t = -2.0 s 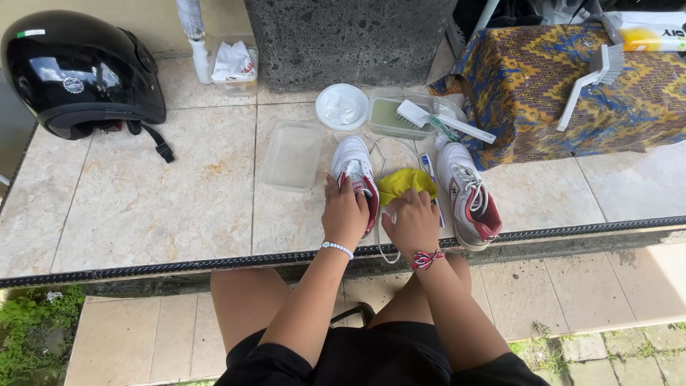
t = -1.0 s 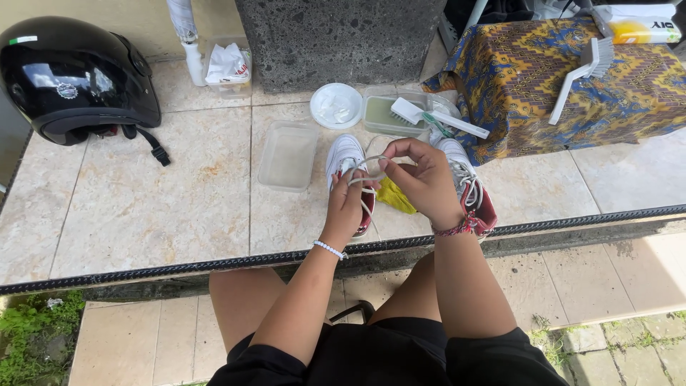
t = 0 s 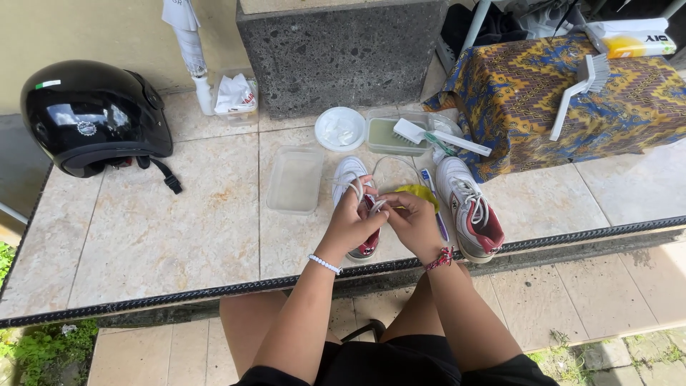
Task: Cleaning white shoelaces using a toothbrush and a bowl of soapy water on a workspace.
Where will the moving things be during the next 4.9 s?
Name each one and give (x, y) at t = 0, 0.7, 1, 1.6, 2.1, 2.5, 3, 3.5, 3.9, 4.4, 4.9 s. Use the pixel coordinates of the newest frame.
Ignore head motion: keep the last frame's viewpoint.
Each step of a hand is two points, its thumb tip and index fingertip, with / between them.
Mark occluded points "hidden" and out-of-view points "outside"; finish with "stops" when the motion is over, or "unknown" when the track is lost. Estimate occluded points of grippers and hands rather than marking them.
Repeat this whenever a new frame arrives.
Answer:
white shoelace: (367, 195) (380, 161) (361, 143) (354, 143) (354, 146) (355, 151) (352, 166) (344, 171) (341, 169) (335, 170) (329, 177)
white and purple toothbrush: (434, 202) (434, 202) (434, 202) (434, 202) (434, 202) (434, 202) (434, 202) (434, 202) (434, 202) (434, 202) (413, 187)
round white bowl: (340, 129) (340, 129) (340, 129) (340, 129) (340, 129) (344, 127) (344, 142) (343, 148) (352, 158) stops
left hand: (385, 218)/(372, 180) (382, 168)/(395, 162) (358, 153)/(362, 145) (359, 158)/(354, 147) (356, 161)/(352, 148) (355, 167)/(354, 152) (348, 180)/(350, 164) (343, 178)/(346, 169) (339, 173)/(347, 176) (339, 170)/(337, 160) (339, 169)/(325, 172)
right hand: (384, 204)/(380, 196) (390, 161)/(382, 151) (370, 145)/(362, 135) (356, 146)/(349, 142) (357, 145)/(351, 148) (360, 148)/(356, 150) (366, 164)/(363, 165) (363, 179)/(360, 173) (365, 191)/(363, 188) (435, 187)/(444, 189) (411, 190)/(420, 190)

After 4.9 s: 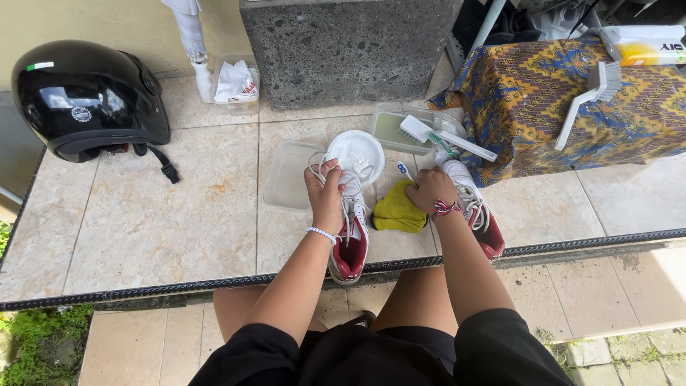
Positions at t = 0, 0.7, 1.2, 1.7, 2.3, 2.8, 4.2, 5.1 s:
white shoelace: (330, 174) (348, 184) (354, 190) (358, 177) (348, 154) (358, 185) (353, 180) (360, 173)
white and purple toothbrush: (413, 181) (394, 161) (406, 144) (429, 163) (409, 179) (410, 187) (358, 194) (361, 189)
round white bowl: (355, 159) (355, 159) (367, 145) (390, 172) stops
left hand: (340, 167)/(327, 169) (348, 193)/(350, 186) (360, 208)/(348, 194) (362, 192)/(354, 177) (342, 151)/(351, 138) (362, 176)/(358, 174) (336, 159)/(353, 145) (345, 167)/(361, 159)
right hand: (412, 188)/(421, 189) (389, 168)/(392, 173) (391, 150)/(392, 151) (417, 166)/(418, 166) (418, 184)/(416, 169) (420, 196)/(412, 188) (367, 219)/(360, 206) (372, 215)/(364, 201)

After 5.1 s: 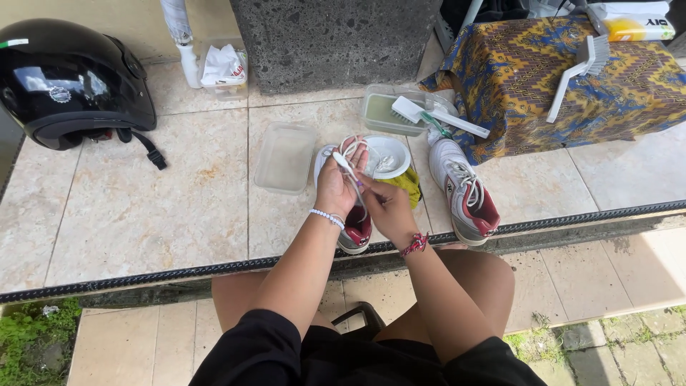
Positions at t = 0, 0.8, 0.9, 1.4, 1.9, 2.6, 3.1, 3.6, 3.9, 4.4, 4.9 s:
white shoelace: (350, 153) (334, 139) (334, 136) (333, 137) (341, 134) (339, 141) (344, 156) (342, 162) (348, 158) (374, 161) (363, 159)
white and purple toothbrush: (353, 176) (379, 129) (378, 117) (377, 104) (381, 102) (364, 111) (359, 157) (355, 183) (361, 176) (392, 160) (380, 170)
left hand: (336, 148)/(351, 139) (322, 129)/(335, 122) (322, 125)/(335, 119) (323, 128)/(335, 122) (330, 126)/(339, 120) (333, 123)/(338, 119) (330, 145)/(338, 133) (330, 156)/(340, 144) (338, 143)/(348, 132) (370, 143)/(380, 134) (360, 147)/(370, 135)
right hand: (363, 191)/(355, 177) (385, 140)/(381, 127) (385, 130)/(381, 121) (382, 114)/(379, 114) (389, 110)/(390, 113) (379, 125)/(368, 113) (370, 171)/(361, 159) (363, 187)/(351, 178) (377, 190)/(366, 174) (406, 176)/(396, 160) (396, 182)/(384, 170)

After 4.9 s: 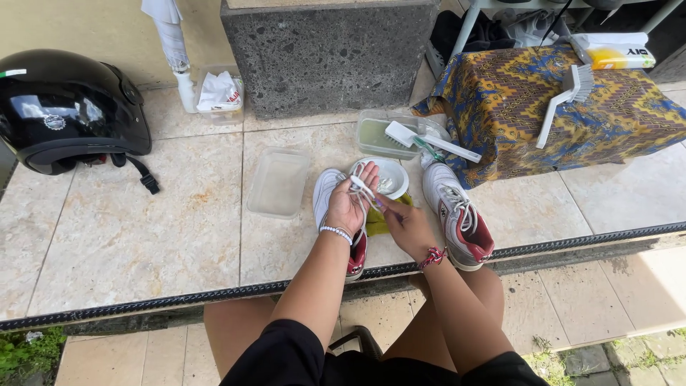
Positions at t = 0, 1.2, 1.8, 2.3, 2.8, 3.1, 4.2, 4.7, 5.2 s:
white and purple toothbrush: (374, 199) (368, 198) (364, 204) (363, 188) (362, 200) (365, 195) (355, 202) (371, 188) (353, 210)
left hand: (355, 175)/(365, 163) (348, 172)/(358, 162) (343, 173)/(354, 162) (339, 173)/(351, 160) (334, 170)/(355, 159) (332, 172)/(357, 159) (338, 176)/(359, 157) (352, 166)/(359, 161) (336, 170)/(350, 155)
right hand: (390, 211)/(379, 199) (384, 214)/(372, 198) (378, 220)/(365, 207) (380, 206)/(365, 187) (378, 218)/(365, 201) (378, 214)/(365, 200) (365, 216)/(355, 204) (383, 202)/(371, 181) (366, 227)/(352, 207)

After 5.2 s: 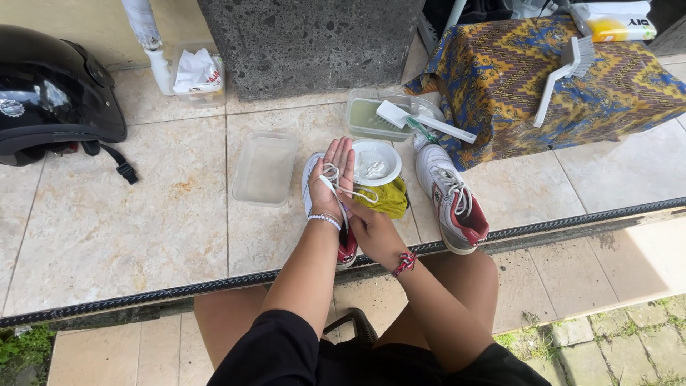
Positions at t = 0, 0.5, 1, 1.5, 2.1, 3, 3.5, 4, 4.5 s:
white and purple toothbrush: (340, 198) (339, 198) (344, 190) (339, 210) (340, 199) (346, 196) (355, 188) (347, 185) (338, 197)
left hand: (321, 156)/(336, 140) (323, 157)/(339, 141) (322, 161)/(336, 145) (321, 163)/(332, 150) (327, 162)/(336, 151) (309, 158)/(333, 162) (328, 160)/(338, 159) (326, 161)/(337, 155) (320, 163)/(333, 150)
right hand: (355, 216)/(338, 196) (355, 213)/(341, 195) (355, 205)/(341, 180) (349, 226)/(335, 200) (350, 215)/(338, 195) (357, 205)/(348, 187) (366, 200)/(356, 181) (356, 199)/(346, 180) (348, 211)/(335, 193)

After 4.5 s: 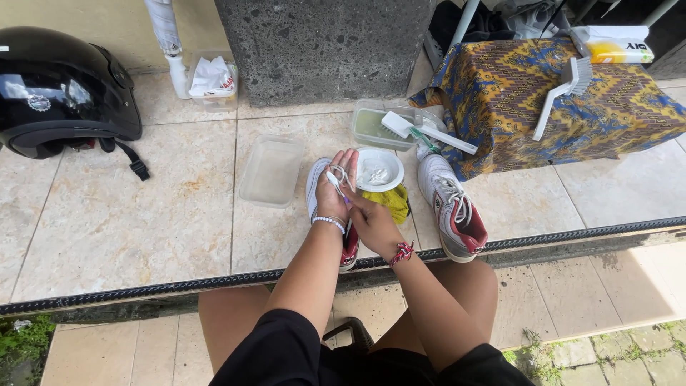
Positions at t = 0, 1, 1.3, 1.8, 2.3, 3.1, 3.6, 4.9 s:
white and purple toothbrush: (345, 196) (344, 199) (346, 196) (357, 185) (360, 180) (370, 185) (341, 195) (348, 195)
right hand: (354, 210)/(342, 193) (352, 214)/(341, 204) (353, 210)/(342, 192) (368, 197)/(357, 181) (371, 191)/(361, 174) (379, 197)/(368, 177) (347, 206)/(336, 188) (357, 205)/(347, 186)

